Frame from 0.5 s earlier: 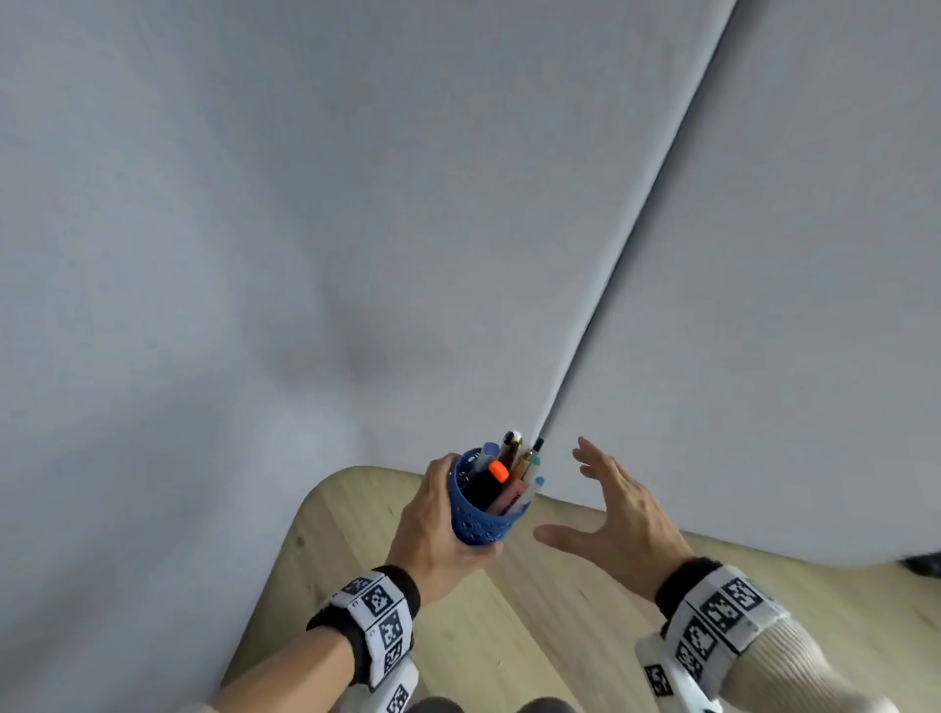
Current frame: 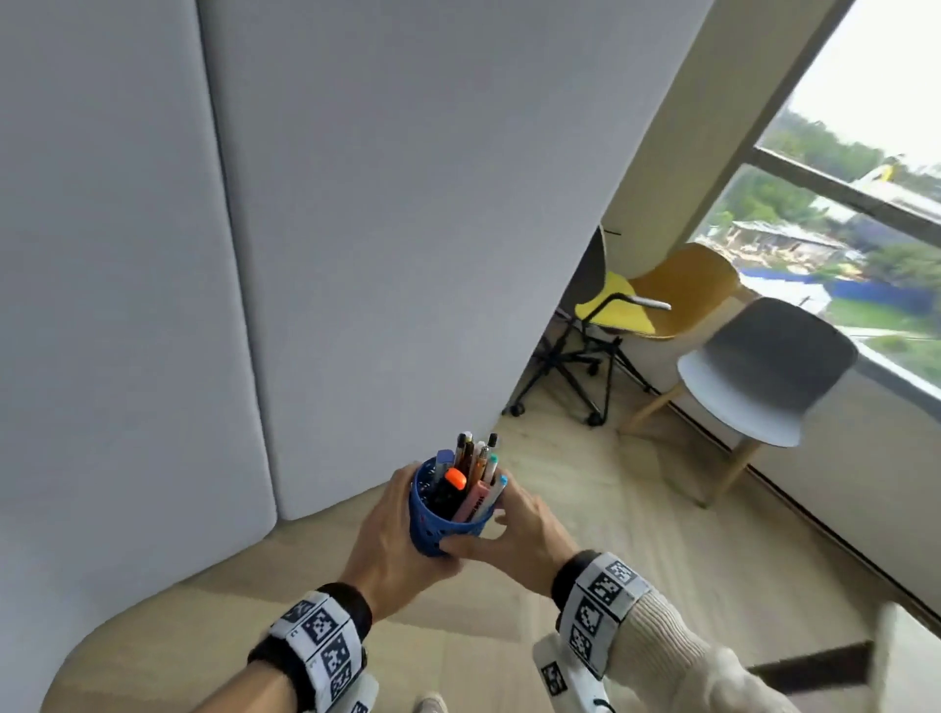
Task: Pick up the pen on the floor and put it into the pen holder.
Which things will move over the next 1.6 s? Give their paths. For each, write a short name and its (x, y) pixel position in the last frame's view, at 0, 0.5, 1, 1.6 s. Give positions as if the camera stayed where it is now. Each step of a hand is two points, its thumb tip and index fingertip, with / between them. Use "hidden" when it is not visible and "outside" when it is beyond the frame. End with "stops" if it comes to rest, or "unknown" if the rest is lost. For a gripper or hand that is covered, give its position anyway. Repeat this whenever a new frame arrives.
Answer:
blue pen holder with pens: (448, 507) outside outside outside
left hand: (462, 562)/(442, 476) outside outside outside
right hand: (444, 540)/(452, 479) outside outside outside

